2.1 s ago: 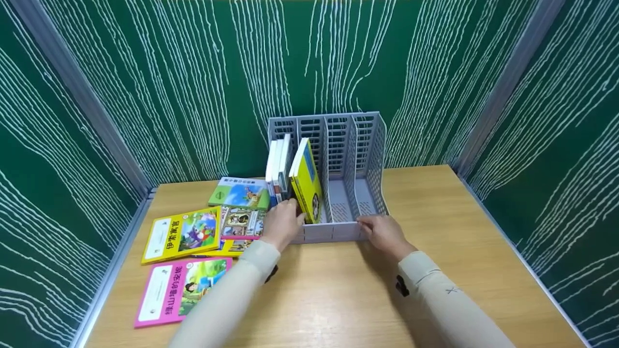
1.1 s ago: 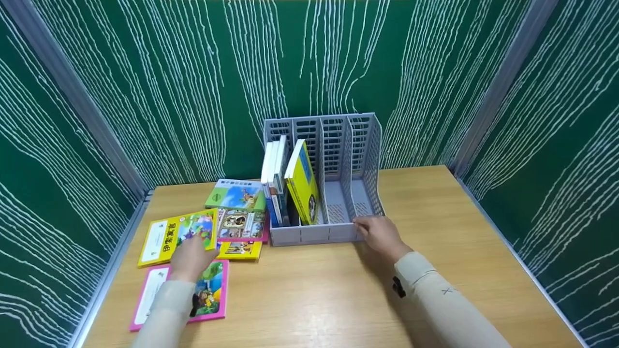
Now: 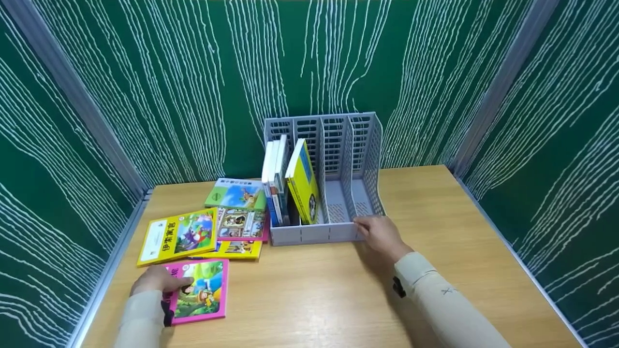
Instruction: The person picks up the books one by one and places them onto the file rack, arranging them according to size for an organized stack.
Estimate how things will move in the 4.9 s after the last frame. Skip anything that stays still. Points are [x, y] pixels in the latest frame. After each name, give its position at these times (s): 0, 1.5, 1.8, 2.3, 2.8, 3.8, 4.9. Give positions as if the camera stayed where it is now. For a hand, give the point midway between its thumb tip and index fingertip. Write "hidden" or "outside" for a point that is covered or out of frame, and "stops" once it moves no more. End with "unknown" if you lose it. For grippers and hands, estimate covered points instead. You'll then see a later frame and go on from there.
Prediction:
pink picture book with two children on the cover: [187, 291] [184, 292] [193, 294] [224, 288] [253, 256] [290, 224] [316, 219]
left hand: [191, 276] [174, 274] [181, 275] [222, 260] [244, 235] [276, 206] [297, 209]
right hand: [367, 221] [366, 221] [367, 221] [367, 220] [367, 221] [336, 214] [324, 236]

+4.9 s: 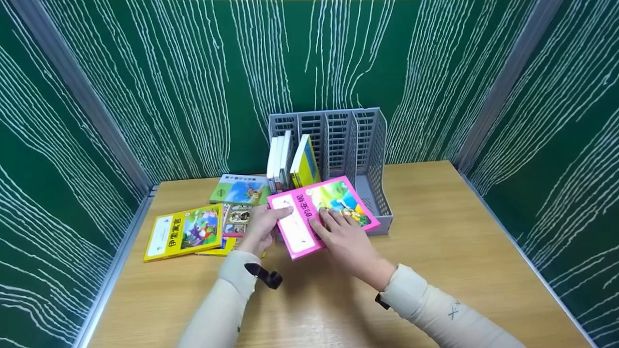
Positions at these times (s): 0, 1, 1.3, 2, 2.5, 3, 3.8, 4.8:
pink picture book with two children on the cover: [322, 213] [330, 203] [332, 192] [356, 162] [357, 165] [346, 171] [337, 177] [335, 176]
left hand: [302, 204] [311, 189] [305, 182] [308, 189] [317, 206] [316, 218] stops
right hand: [329, 231] [344, 211] [350, 197] [368, 179] [365, 180] [356, 187] [344, 194] [345, 194]

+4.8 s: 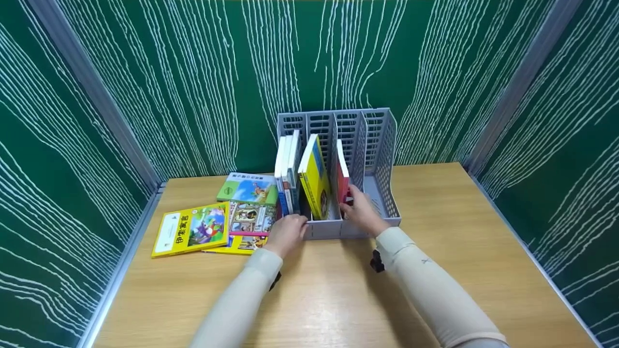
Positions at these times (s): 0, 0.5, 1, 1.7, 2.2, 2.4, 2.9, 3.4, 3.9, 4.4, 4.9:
left hand: [320, 222] [313, 218] [286, 213] [245, 210] [217, 215] [217, 221] [205, 230] [210, 236] [194, 238] [192, 244] [183, 244]
right hand: [352, 194] [355, 199] [363, 200] [374, 210] [373, 214] [373, 216] [372, 221] stops

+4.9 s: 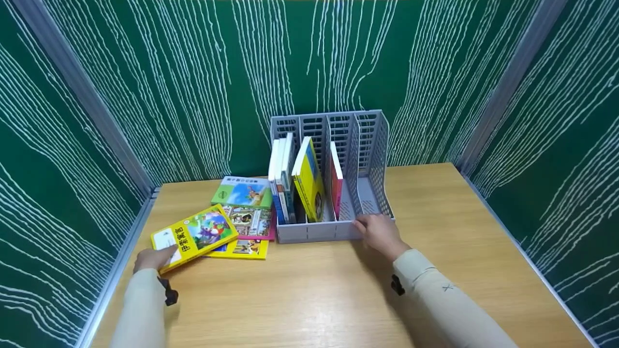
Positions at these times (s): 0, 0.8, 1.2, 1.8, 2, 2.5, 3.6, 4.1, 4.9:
yellow fable book with a white label: [194, 238] [200, 232] [199, 235] [199, 231] [201, 227] [209, 205] [224, 174] [254, 168] [306, 177]
left hand: [177, 249] [191, 239] [190, 238] [191, 234] [191, 231] [196, 212] [209, 183] [239, 175] [291, 178]
right hand: [367, 222] [366, 222] [367, 222] [366, 222] [367, 217] [369, 199] [365, 184] [359, 186] [342, 198]

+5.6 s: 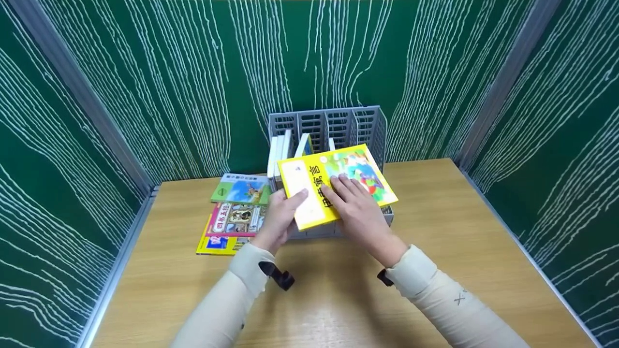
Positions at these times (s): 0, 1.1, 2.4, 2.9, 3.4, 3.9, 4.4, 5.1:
yellow fable book with a white label: [337, 186] [345, 159] [358, 157] [352, 162] [346, 172] [342, 176] stops
left hand: [319, 186] [313, 174] [316, 214] [313, 222] [309, 223] [310, 223] [308, 223] [307, 214]
right hand: [339, 197] [369, 168] [368, 166] [360, 174] [355, 189] [351, 200] [349, 193] [357, 193]

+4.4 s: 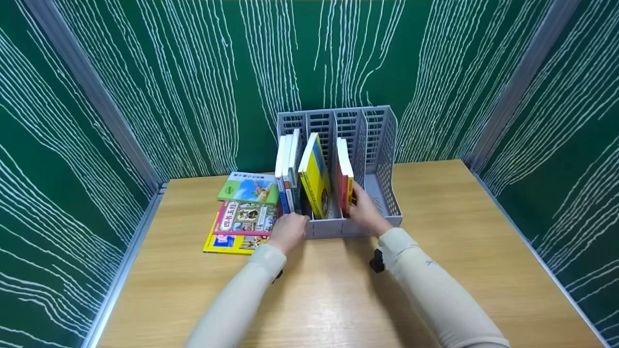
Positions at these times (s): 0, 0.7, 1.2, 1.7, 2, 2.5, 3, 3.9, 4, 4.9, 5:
yellow picture book with a blue title panel: [237, 243] [237, 243] [237, 243] [237, 243] [237, 243] [237, 243] [253, 243] [252, 242] [250, 241] [229, 236] [227, 235]
left hand: [315, 223] [314, 215] [280, 212] [251, 226] [244, 237] [242, 240] [235, 240] [230, 235] [228, 232] [208, 215] [206, 212]
right hand: [357, 194] [365, 194] [373, 202] [377, 211] [375, 216] stops

